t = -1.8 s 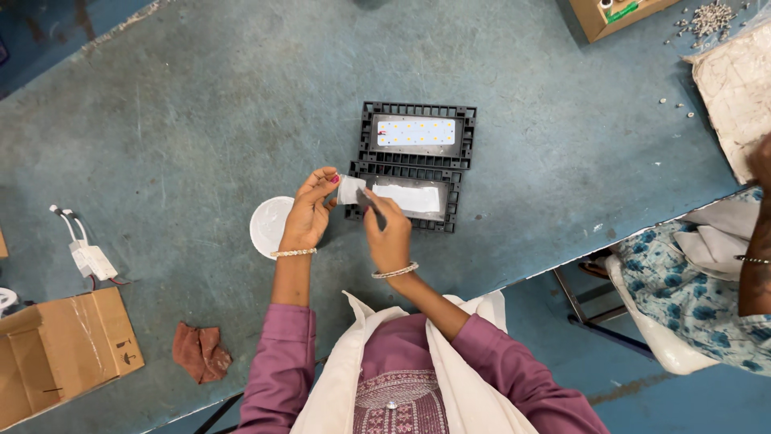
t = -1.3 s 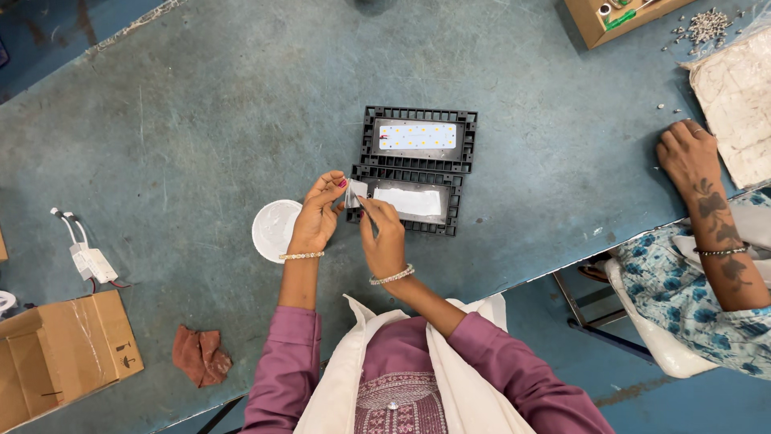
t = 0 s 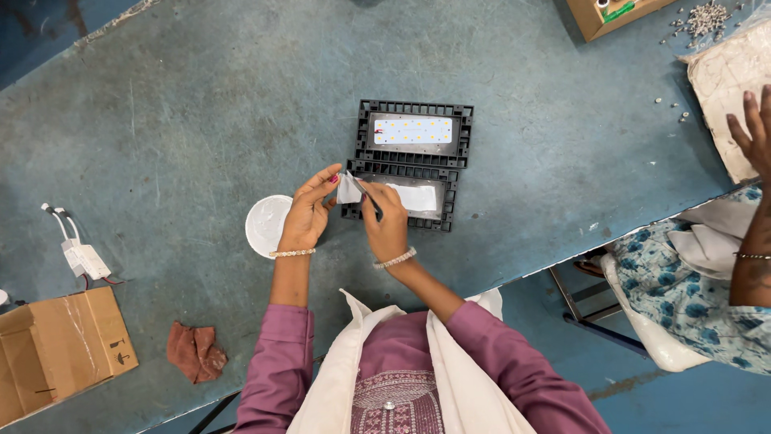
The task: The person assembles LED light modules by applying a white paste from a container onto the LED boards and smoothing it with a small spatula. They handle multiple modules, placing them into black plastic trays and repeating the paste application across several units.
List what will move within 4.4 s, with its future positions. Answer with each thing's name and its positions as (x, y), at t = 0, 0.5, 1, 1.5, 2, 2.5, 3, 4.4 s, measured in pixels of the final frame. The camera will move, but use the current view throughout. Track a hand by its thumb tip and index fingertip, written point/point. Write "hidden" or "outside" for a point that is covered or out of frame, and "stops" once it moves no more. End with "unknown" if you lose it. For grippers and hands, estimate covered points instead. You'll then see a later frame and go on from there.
flat metal spatula: (367, 198) (354, 221) (356, 229) (352, 232) (367, 217) (356, 224) (361, 228) (371, 182)
right hand: (366, 198)/(361, 181) (358, 229)/(351, 208) (357, 234)/(350, 215) (349, 235)/(346, 214) (365, 219)/(360, 202) (353, 223)/(348, 205) (362, 236)/(356, 218) (372, 182)/(370, 189)

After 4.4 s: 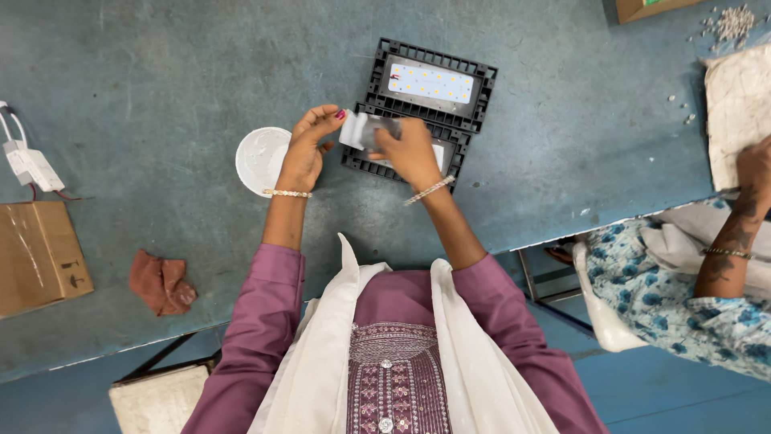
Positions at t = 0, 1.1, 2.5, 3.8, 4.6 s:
flat metal spatula: (378, 131) (267, 149) (291, 150) (268, 149) (416, 115)
white LED board: (354, 129) (350, 111) (357, 107) (348, 114) (351, 111)
left hand: (336, 117)/(336, 111) (362, 96)/(342, 91) (368, 97)/(356, 95) (359, 98)/(351, 98) (354, 99)/(354, 96)
right hand: (380, 131)/(376, 139) (273, 150)/(260, 147) (283, 139)/(290, 125) (270, 143)/(268, 134) (437, 110)/(422, 108)

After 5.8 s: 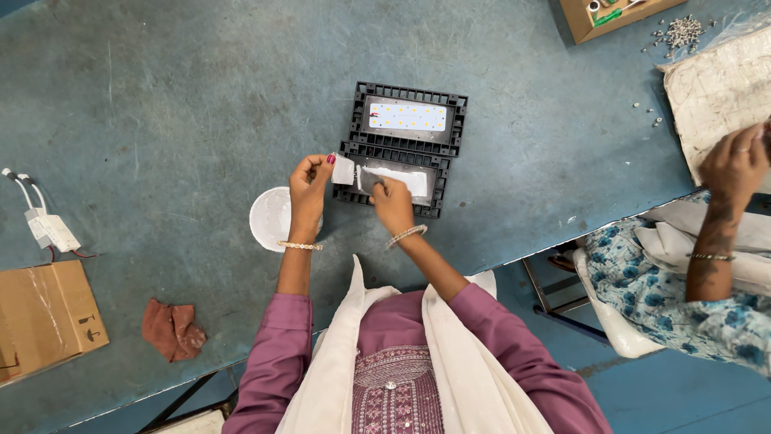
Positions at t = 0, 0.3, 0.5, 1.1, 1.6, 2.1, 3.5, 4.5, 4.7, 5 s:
flat metal spatula: (371, 182) (366, 176) (363, 183) (356, 173) (360, 173) (358, 177) (405, 197) (504, 209) (491, 206) (492, 208)
white LED board: (343, 170) (343, 170) (341, 168) (334, 169) (336, 168) (336, 170) (320, 178) (366, 184) stops
left hand: (331, 160)/(334, 164) (331, 160)/(334, 164) (330, 159)/(334, 164) (328, 160)/(332, 164) (330, 160)/(332, 164) (329, 163)/(330, 160) (329, 165)/(325, 160) (374, 197)/(365, 179) (383, 201)/(371, 184) (390, 199)/(374, 184)
right hand: (375, 184)/(367, 183) (367, 180)/(363, 166) (364, 188)/(358, 174) (357, 171)/(357, 178) (357, 170)/(359, 178) (355, 172)/(361, 183) (420, 206)/(402, 198) (507, 220)/(506, 204) (493, 215)/(491, 199) (494, 216)/(492, 200)

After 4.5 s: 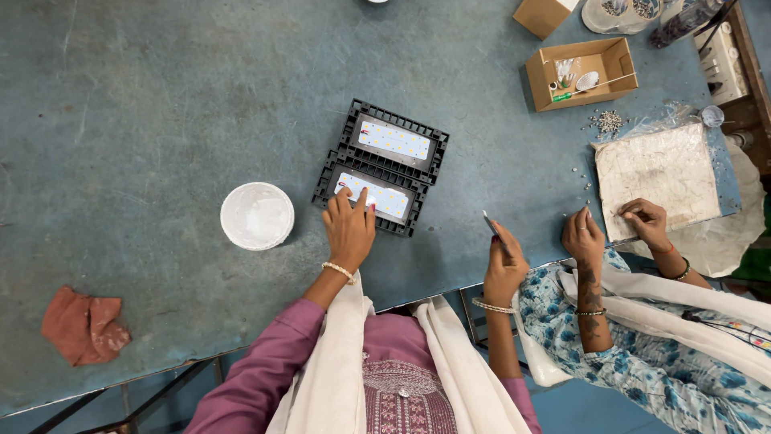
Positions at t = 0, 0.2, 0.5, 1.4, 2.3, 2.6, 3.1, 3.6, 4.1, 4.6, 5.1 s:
flat metal spatula: (494, 229) (483, 225) (483, 228) (503, 225) (612, 238) (635, 249) (654, 253) (540, 212) (510, 201) (493, 215) (520, 212)
black plastic tray: (370, 193) (370, 193) (370, 193) (368, 200) (464, 210) (556, 193) stops
black plastic tray: (394, 141) (394, 141) (394, 141) (394, 141) (394, 141) (394, 141) (387, 139) (393, 177) (393, 192) stops
white LED board: (372, 195) (371, 197) (372, 199) (373, 204) (466, 211) (555, 191) stops
white LED board: (394, 140) (394, 140) (394, 140) (394, 140) (394, 140) (394, 140) (392, 139) (400, 175) (404, 189) (414, 193) (417, 196)
left hand: (372, 209)/(364, 192) (378, 215)/(366, 198) (384, 214)/(367, 199) (349, 198)/(342, 194) (437, 226)/(414, 225) (477, 204)/(465, 179) (391, 123)/(368, 97) (399, 165)/(371, 142) (416, 206)/(405, 180) (423, 211)/(416, 186) (424, 214)/(420, 186)
right hand: (495, 238)/(497, 224) (484, 233)/(485, 219) (484, 235)/(484, 221) (505, 230)/(505, 215) (613, 245)/(614, 235) (640, 261)/(642, 251) (657, 267)/(664, 255) (550, 223)/(549, 210) (521, 215)/(519, 203) (503, 226)/(499, 215) (527, 225)/(528, 212)

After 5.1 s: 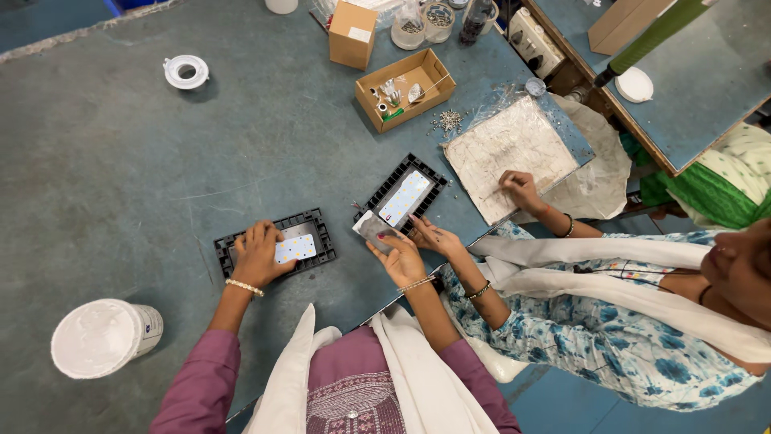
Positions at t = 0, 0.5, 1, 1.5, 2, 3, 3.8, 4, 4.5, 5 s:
flat metal spatula: (375, 230) (369, 230) (349, 234) (341, 225) (332, 218) (328, 222) (337, 208) (338, 213) (231, 207) (107, 333)
white LED board: (287, 250) (278, 246) (251, 244) (236, 246) (226, 258) (243, 260) (271, 248) (274, 253) (272, 256) (283, 233)
left hand: (293, 264)/(279, 240) (288, 258)/(274, 234) (272, 243)/(246, 228) (243, 244)/(237, 232) (225, 247)/(222, 240) (240, 246)/(223, 221) (279, 260)/(259, 238) (286, 262)/(265, 240) (291, 263)/(262, 242) (296, 244)/(275, 225)
right hand: (384, 239)/(383, 228) (379, 237)/(378, 228) (359, 236)/(357, 226) (350, 236)/(344, 226) (339, 222)/(337, 213) (334, 223)/(335, 214) (491, 194)/(481, 175) (488, 192)/(477, 170) (251, 208)/(243, 198) (113, 328)/(118, 330)

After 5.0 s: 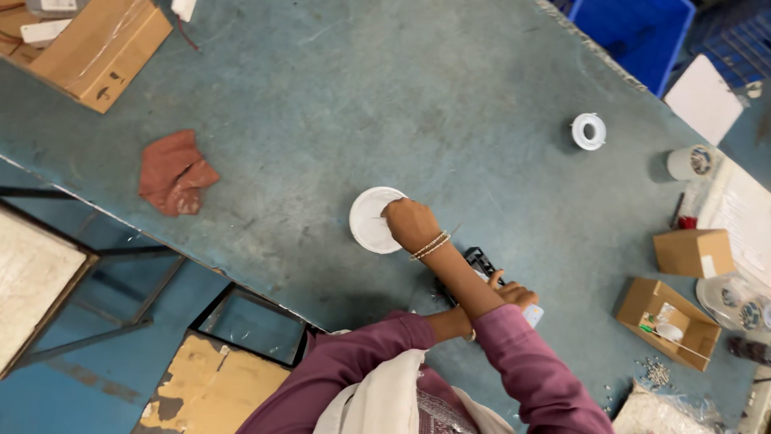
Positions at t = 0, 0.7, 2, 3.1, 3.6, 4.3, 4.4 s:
flat metal spatula: (385, 215) (394, 219) (366, 240) (364, 254) (365, 253) (363, 244) (365, 242)
right hand: (394, 219)/(389, 220) (399, 216)/(403, 223) (380, 235)/(370, 226) (370, 252)/(365, 248) (372, 255)/(371, 252) (369, 252)/(356, 234) (372, 250)/(364, 230)

